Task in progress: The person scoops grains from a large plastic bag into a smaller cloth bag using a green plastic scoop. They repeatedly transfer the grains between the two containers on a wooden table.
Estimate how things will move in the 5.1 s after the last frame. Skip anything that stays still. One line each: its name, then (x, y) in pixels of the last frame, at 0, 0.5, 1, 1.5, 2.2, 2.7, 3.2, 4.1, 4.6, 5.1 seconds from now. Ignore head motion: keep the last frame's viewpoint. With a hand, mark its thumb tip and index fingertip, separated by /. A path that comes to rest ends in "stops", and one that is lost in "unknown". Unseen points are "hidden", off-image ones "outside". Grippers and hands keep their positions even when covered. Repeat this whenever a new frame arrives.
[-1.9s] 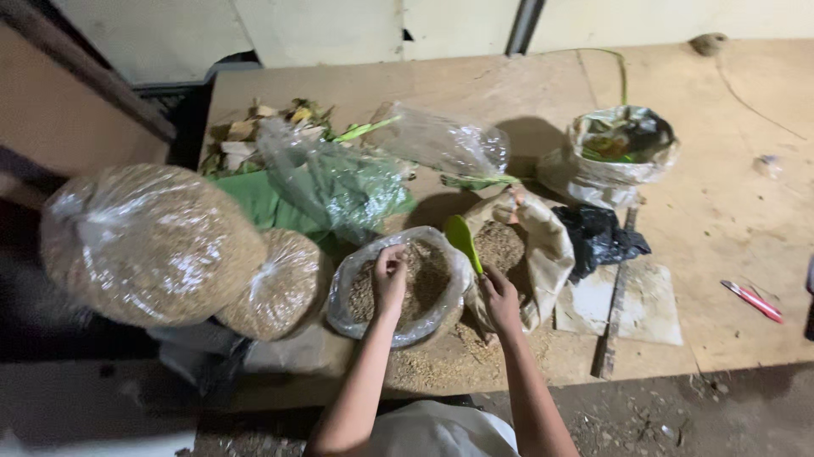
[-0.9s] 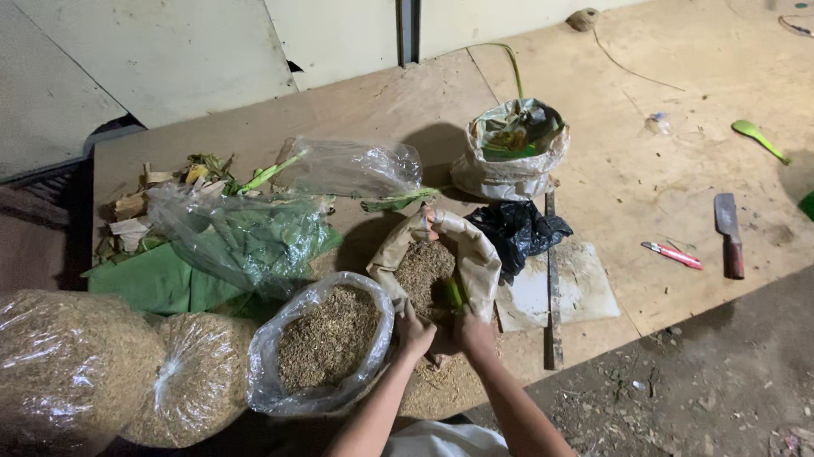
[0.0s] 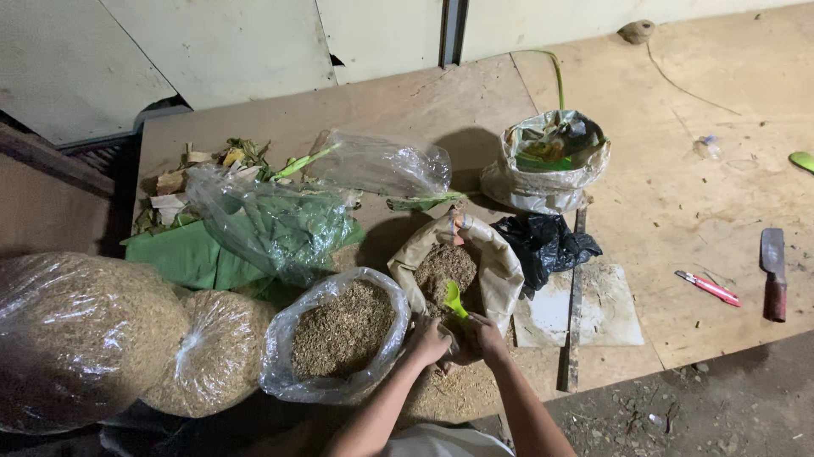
green plastic scoop: (454, 300) (450, 272) (359, 287) (357, 284) (482, 265) (468, 292) (445, 302) (435, 272) (355, 289) (359, 282)
left hand: (447, 337)/(436, 317) (395, 276)/(404, 260) (286, 313)/(294, 294) (299, 313)/(305, 306) (454, 297)/(440, 283) (437, 313)/(412, 292) (437, 318)/(422, 293) (410, 296)/(405, 280) (302, 307)/(299, 296) (310, 311)/(307, 298)
right hand: (468, 315)/(460, 310) (468, 297)/(460, 290) (388, 308)/(379, 307) (384, 311)/(383, 297) (491, 302)/(488, 291) (475, 308)/(474, 308) (457, 313)/(449, 307) (454, 294)/(448, 283) (382, 307)/(376, 294) (397, 311)/(388, 294)

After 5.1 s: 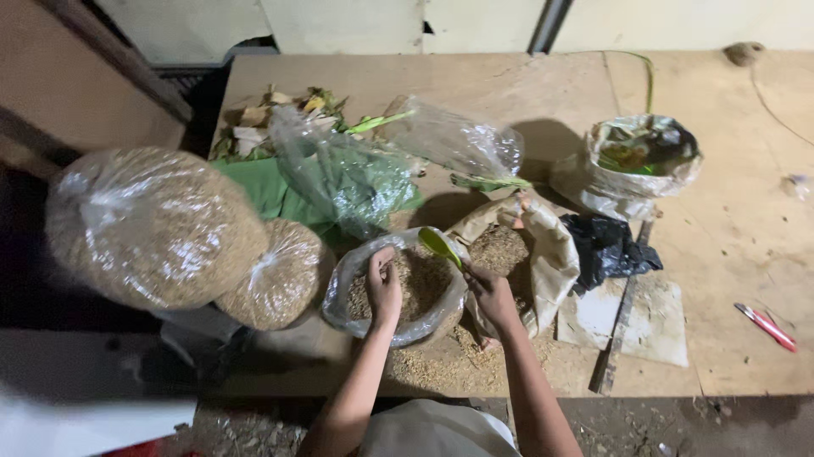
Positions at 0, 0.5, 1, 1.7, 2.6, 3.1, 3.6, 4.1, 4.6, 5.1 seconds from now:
green plastic scoop: (439, 246) (534, 251) (534, 279) (517, 290) (525, 278) (512, 258) (444, 259) (451, 247) (521, 265) (545, 286)
beige sack of grain: (513, 261) (517, 263) (515, 267) (522, 269) (518, 265) (518, 268) (518, 268) (518, 268) (524, 268) (526, 272)
left hand: (391, 263)/(390, 249) (500, 294)/(498, 275) (501, 300)/(471, 266) (504, 298)/(479, 263) (508, 306)/(491, 276) (497, 281)/(495, 261) (390, 267)/(393, 255) (411, 271)/(415, 259) (498, 294)/(498, 273) (512, 296)/(484, 265)
right hand: (471, 281)/(464, 263) (540, 288)/(542, 271) (542, 302)/(543, 295) (526, 302)/(523, 298) (536, 297)/(533, 293) (527, 285)/(521, 278) (465, 286)/(460, 271) (475, 290)/(474, 270) (526, 303)/(531, 291) (552, 316)/(553, 308)

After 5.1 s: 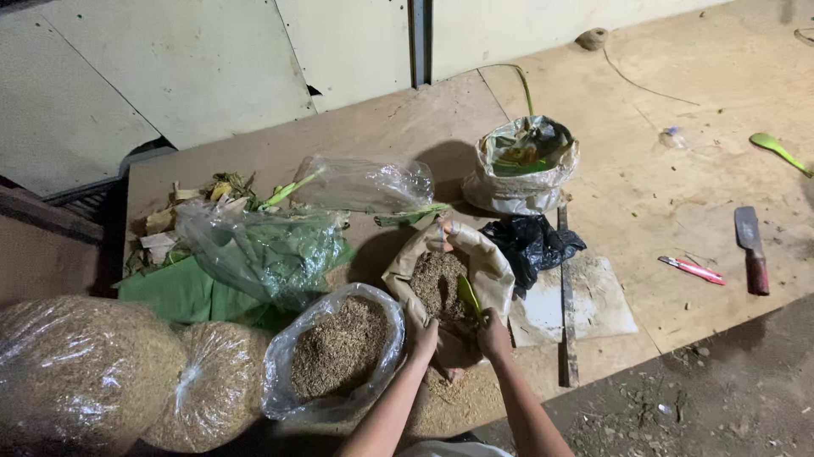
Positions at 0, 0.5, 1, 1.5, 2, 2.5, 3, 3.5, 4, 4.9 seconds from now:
green plastic scoop: (468, 294) (462, 284) (450, 298) (449, 291) (432, 273) (348, 298) (325, 308) (373, 283) (452, 278) (445, 290)
left hand: (439, 315)/(406, 294) (434, 301)/(401, 291) (438, 302)/(405, 287) (437, 304)/(404, 285) (406, 285)/(402, 269) (285, 322)/(293, 315) (271, 330)/(275, 321) (316, 307)/(325, 299) (425, 294)/(407, 271) (423, 303)/(394, 291)
right hand: (482, 322)/(482, 313) (472, 305)/(471, 303) (458, 305)/(457, 304) (460, 302)/(457, 301) (449, 291)/(441, 294) (371, 314)/(369, 315) (359, 323)/(355, 314) (397, 312)/(397, 306) (467, 315)/(468, 305) (454, 309)/(451, 307)

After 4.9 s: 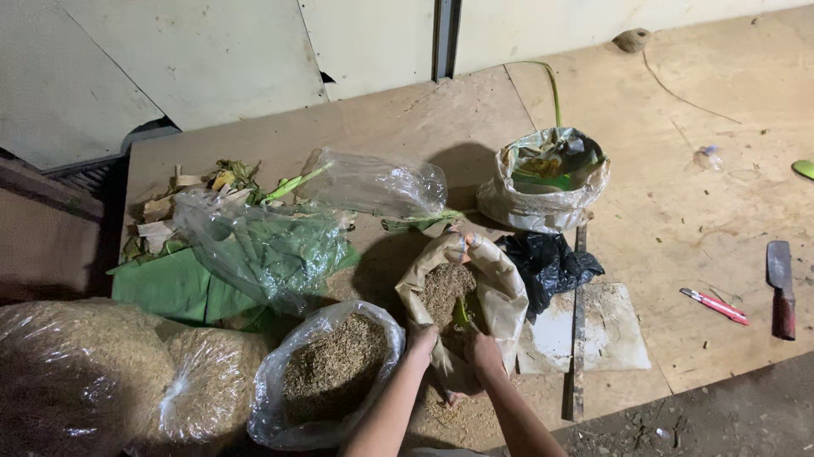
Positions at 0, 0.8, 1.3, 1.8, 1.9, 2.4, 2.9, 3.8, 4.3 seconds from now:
green plastic scoop: (462, 314) (467, 306) (434, 297) (360, 326) (354, 336) (311, 355) (389, 281) (395, 273) (398, 278)
left hand: (438, 326)/(408, 309) (438, 310)/(406, 287) (383, 306)/(356, 279) (307, 341)/(301, 324) (300, 348)/(297, 333) (294, 356)/(284, 340) (258, 370)/(233, 357) (249, 362)/(250, 360) (355, 364)/(349, 346)
right hand: (470, 335)/(468, 331) (476, 326)/(475, 317) (450, 321)/(447, 312) (388, 354)/(381, 339) (373, 357)/(371, 341) (346, 374)/(334, 360) (377, 332)/(400, 316) (398, 324)/(398, 309) (403, 329)/(407, 317)

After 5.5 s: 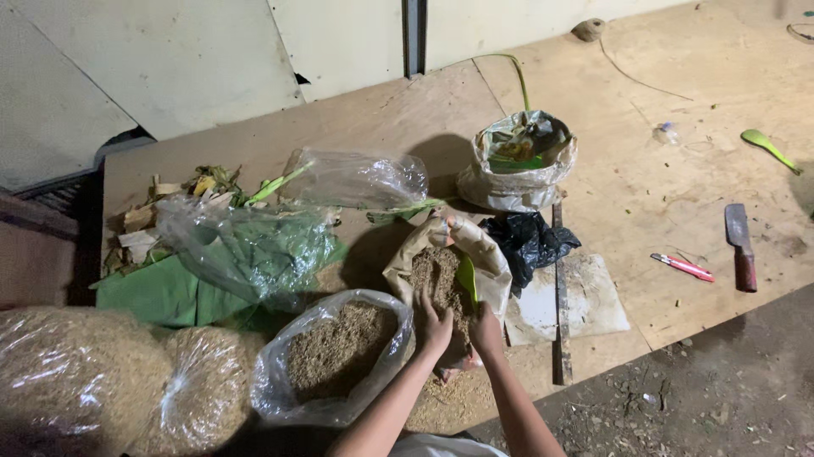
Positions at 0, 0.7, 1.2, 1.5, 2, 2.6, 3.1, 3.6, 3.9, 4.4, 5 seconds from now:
green plastic scoop: (468, 278) (457, 289) (443, 304) (449, 294) (453, 285) (368, 314) (306, 334) (345, 314) (395, 299) (461, 311) (469, 307)
open clear plastic bag of grain: (333, 355) (333, 355) (333, 355) (333, 355) (333, 355) (317, 360) (330, 348) (327, 351) stops
left hand: (449, 309)/(423, 284) (427, 293)/(395, 290) (428, 296)/(401, 290) (438, 296)/(403, 283) (425, 295)/(421, 280) (313, 344)/(307, 326) (278, 362)/(267, 345) (286, 357)/(285, 342) (325, 338)/(341, 332) (436, 349)/(419, 327) (435, 322)/(406, 318)
right hand: (475, 311)/(478, 304) (466, 304)/(468, 308) (450, 309)/(451, 310) (456, 305)/(455, 314) (462, 301)/(454, 308) (382, 334)/(380, 343) (339, 360)/(341, 352) (370, 347)/(373, 341) (413, 339)/(418, 329) (472, 343)/(471, 339) (474, 330)/(475, 327)

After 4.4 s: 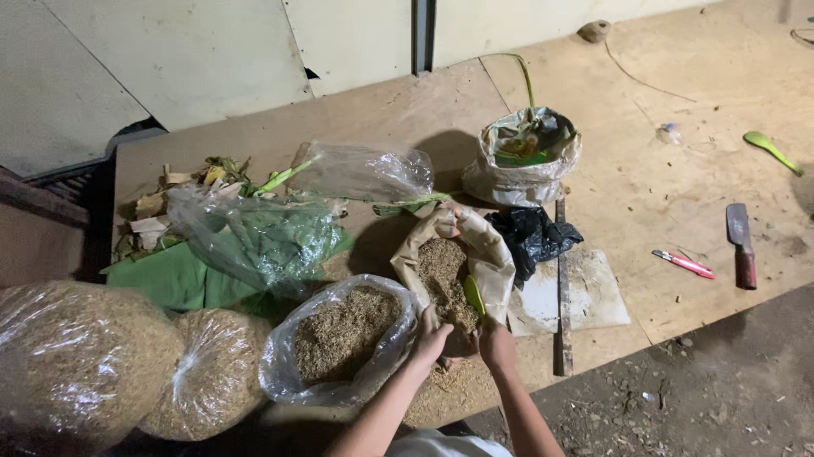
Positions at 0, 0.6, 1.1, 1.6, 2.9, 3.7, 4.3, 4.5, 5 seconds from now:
green plastic scoop: (473, 293) (481, 290) (464, 285) (465, 287) (460, 261) (348, 304) (344, 281) (329, 311) (352, 300)
beige sack of grain: (452, 273) (455, 268) (461, 261) (472, 261) (455, 264) stops
open clear plastic bag of grain: (340, 339) (340, 339) (340, 339) (340, 339) (340, 339) (343, 324) (345, 324) (347, 323) (342, 327)
left hand: (450, 326)/(433, 306) (447, 303)/(419, 300) (443, 296)/(428, 283) (444, 293)/(424, 278) (418, 268)/(428, 265) (288, 317)/(291, 313) (298, 311)/(298, 303) (300, 304)/(296, 297) (317, 301)/(321, 307)
right hand: (484, 323)/(482, 320) (486, 312)/(487, 310) (469, 299)/(464, 296) (471, 301)/(467, 295) (471, 276)/(463, 273) (369, 318)/(366, 309) (380, 306)/(375, 295) (367, 322)/(359, 313) (391, 314)/(380, 303)

